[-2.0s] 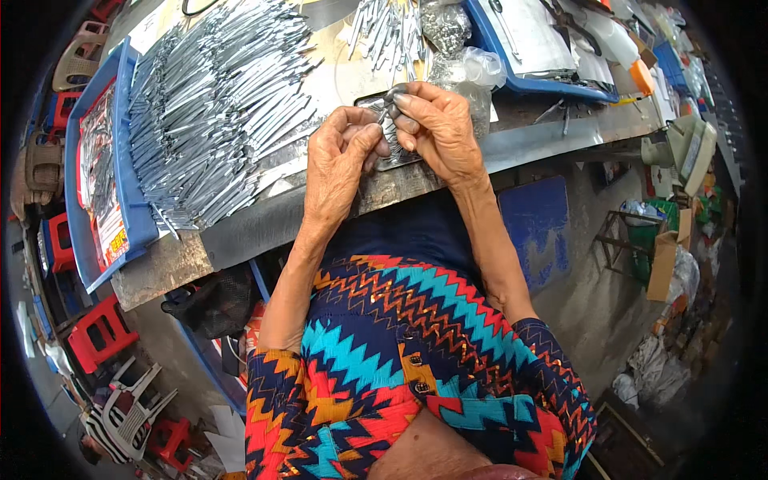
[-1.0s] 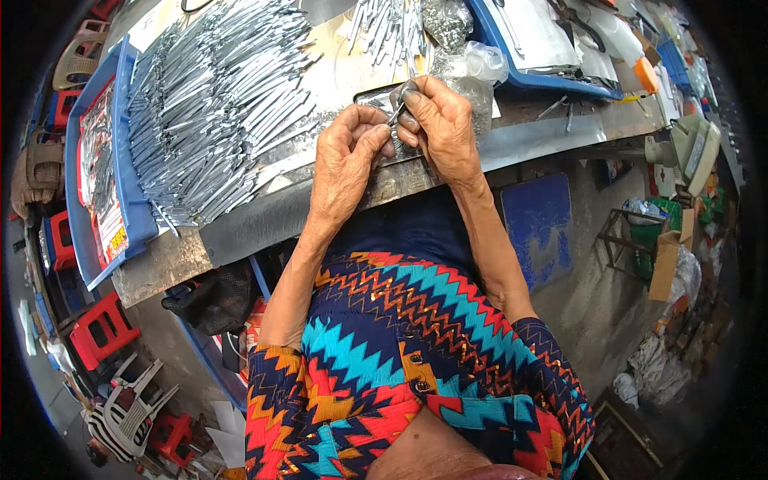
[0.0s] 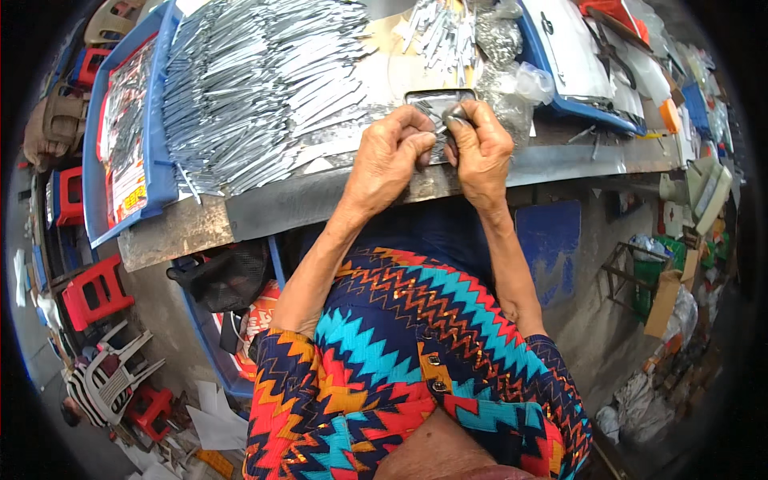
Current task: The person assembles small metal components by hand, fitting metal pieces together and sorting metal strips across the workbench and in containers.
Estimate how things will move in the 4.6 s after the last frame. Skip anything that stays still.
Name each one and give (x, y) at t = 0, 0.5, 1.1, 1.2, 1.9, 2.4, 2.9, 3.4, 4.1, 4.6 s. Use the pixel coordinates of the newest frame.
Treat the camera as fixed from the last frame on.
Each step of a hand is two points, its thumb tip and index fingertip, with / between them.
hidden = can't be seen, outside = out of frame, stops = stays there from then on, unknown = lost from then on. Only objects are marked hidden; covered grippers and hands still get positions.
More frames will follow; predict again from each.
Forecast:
thin metal strip: hidden hidden hidden hidden hidden hidden (411, 51) (422, 82) (423, 116) (427, 113)
left hand: (432, 139)/(431, 138) (364, 109)/(371, 100) (341, 115)/(354, 99) (356, 108)/(370, 90) (425, 33)/(408, 18) (408, 48)/(404, 39) (401, 70)/(403, 63) (419, 110)/(416, 110) (422, 122)/(423, 122) (420, 122)/(419, 107)
right hand: (451, 120)/(451, 122) (466, 91)/(462, 91) (445, 122)/(446, 115) (442, 123)/(444, 114) (436, 131)/(438, 124) (446, 130)/(449, 120) (461, 117)/(457, 108) (459, 114)/(456, 99) (453, 110)/(447, 103) (454, 104)/(448, 97)

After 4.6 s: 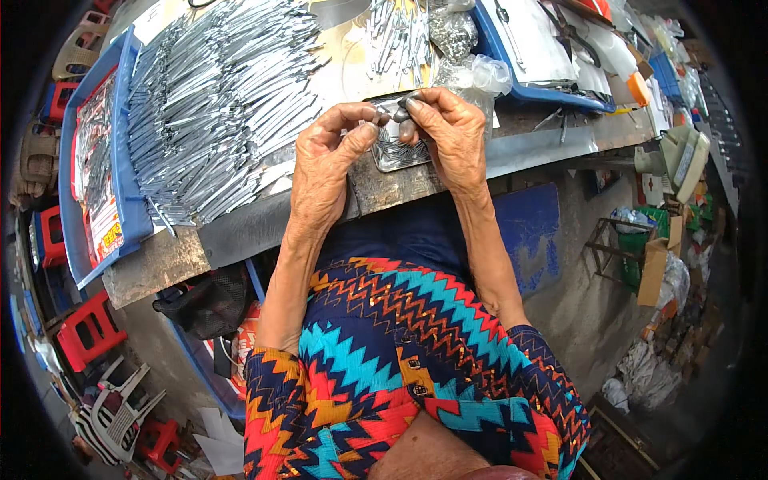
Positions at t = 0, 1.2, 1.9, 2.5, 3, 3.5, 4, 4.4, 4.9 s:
thin metal strip: (383, 120) (394, 136) (400, 160) hidden hidden hidden hidden hidden hidden
left hand: (376, 131)/(375, 115) (388, 155)/(384, 145) (389, 170)/(388, 160) (291, 128)/(299, 111) (314, 105)/(326, 90) (371, 53)/(361, 41) (362, 79)/(345, 65) (352, 83)/(339, 74) (346, 86)/(344, 75)
right hand: (411, 106)/(405, 100) (408, 116)/(399, 117) (412, 148)/(414, 154) (402, 117)/(404, 110) (398, 124)/(397, 111) (397, 133)/(394, 123) (417, 129)/(423, 123) (421, 122)/(417, 110) (430, 102)/(422, 102)

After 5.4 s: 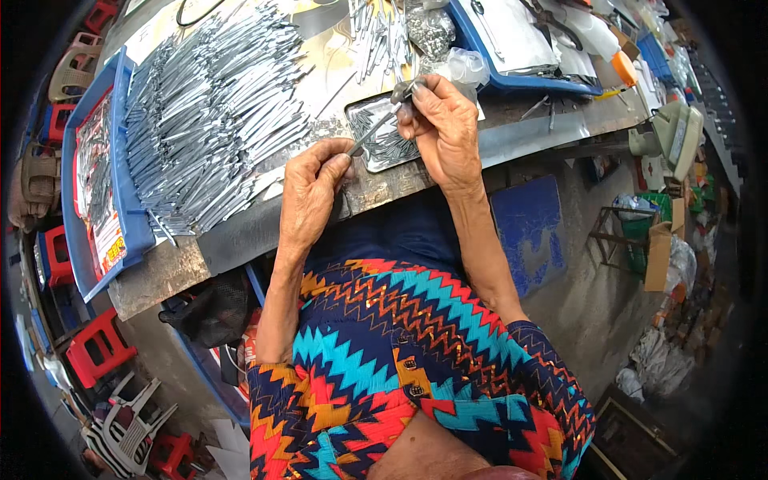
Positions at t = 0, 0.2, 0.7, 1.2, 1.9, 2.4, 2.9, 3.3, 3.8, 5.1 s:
thin metal strip: (335, 96) (335, 96) (335, 96) (335, 96) (335, 96) (335, 96) (335, 96) (331, 102) (315, 172) (359, 145)
left hand: (345, 158)/(356, 151) (343, 161)/(354, 154) (347, 161)/(352, 156) (358, 153)/(359, 147) (294, 122)/(298, 111) (297, 107)/(299, 96) (322, 97)/(316, 96) (311, 117)/(305, 107) (308, 172)/(302, 155) (359, 163)/(363, 150)
right hand: (423, 87)/(409, 88) (416, 91)/(402, 93) (407, 100)/(400, 103) (394, 105)/(388, 109) (379, 94)/(377, 94) (409, 127)/(413, 124) (400, 121)/(401, 116) (399, 118)/(398, 111) (404, 122)/(402, 113) (403, 124)/(412, 121)

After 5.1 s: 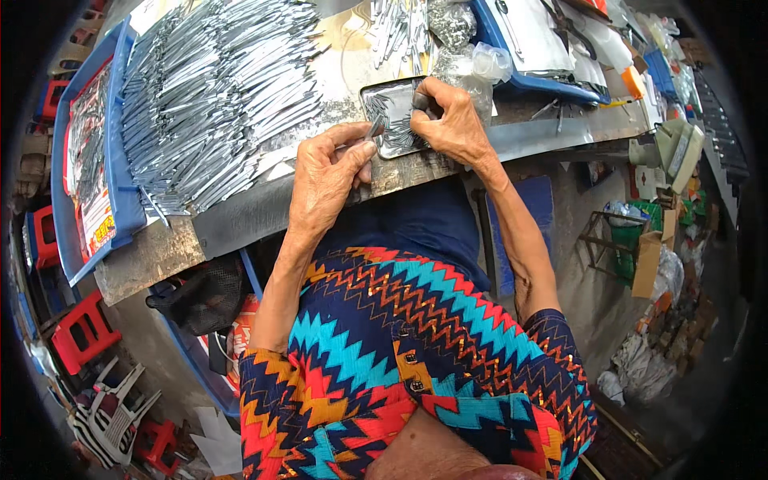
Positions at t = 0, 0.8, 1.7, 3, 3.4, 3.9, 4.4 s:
left hand: (374, 147)/(378, 135) (380, 138)/(382, 128) (368, 135)/(375, 134) (292, 115)/(299, 102) (289, 120)/(299, 100) (298, 114)/(309, 97) (333, 85)/(341, 74)
right hand: (419, 113)/(428, 110) (397, 107)/(396, 105) (394, 99)/(385, 101) (400, 105)/(402, 96) (422, 110)/(433, 104) (478, 151)/(479, 145) (426, 110)/(420, 101)

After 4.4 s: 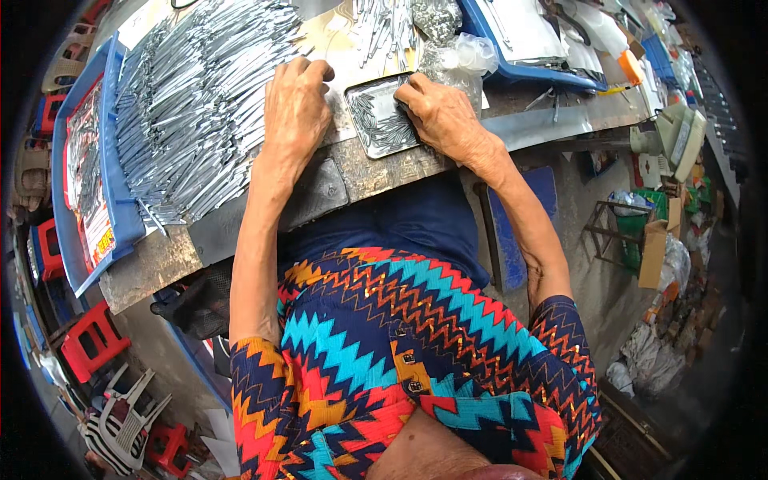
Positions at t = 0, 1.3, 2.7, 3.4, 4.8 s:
thin metal strip: hidden (342, 44) (352, 106) (381, 113) hidden
left hand: (317, 88)/(324, 77) (333, 79)/(321, 67) (352, 116)/(353, 112) (368, 120)/(378, 127) (292, 143)/(298, 129)
right hand: (414, 107)/(407, 99) (402, 110)/(395, 95) (393, 103)/(389, 99) (396, 92)/(384, 95) (384, 96)/(385, 92)

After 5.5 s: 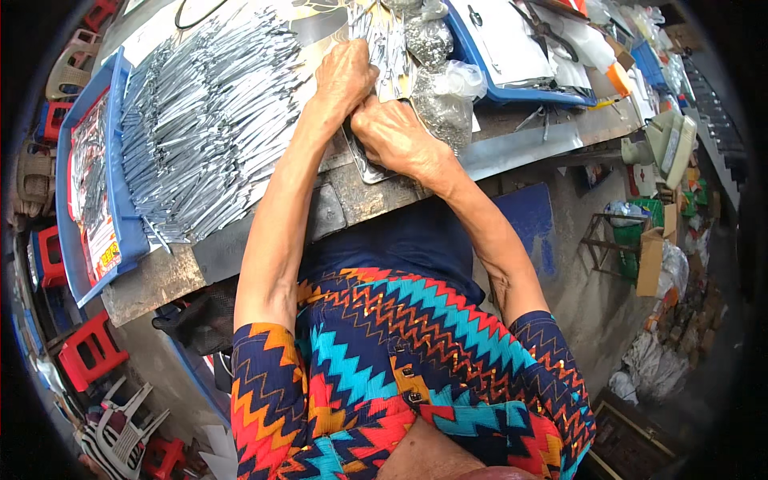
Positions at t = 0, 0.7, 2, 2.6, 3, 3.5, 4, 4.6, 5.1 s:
thin metal strip: hidden (344, 83) (367, 142) (376, 146) (380, 155) hidden hidden hidden hidden
left hand: (373, 67)/(361, 58) (348, 102)/(335, 86) (359, 151)/(365, 143) (368, 161)/(368, 150) (372, 169)/(372, 162) (295, 157)/(305, 142) (301, 141)/(304, 128) (361, 89)/(353, 85) (348, 100)/(342, 95)
right hand: (368, 137)/(370, 129) (392, 128)/(401, 125) (400, 120)/(390, 116) (391, 123)/(382, 123) (392, 143)/(392, 147) (389, 123)/(390, 118) (379, 133)/(381, 121) (396, 123)/(410, 121) (392, 121)/(387, 116)

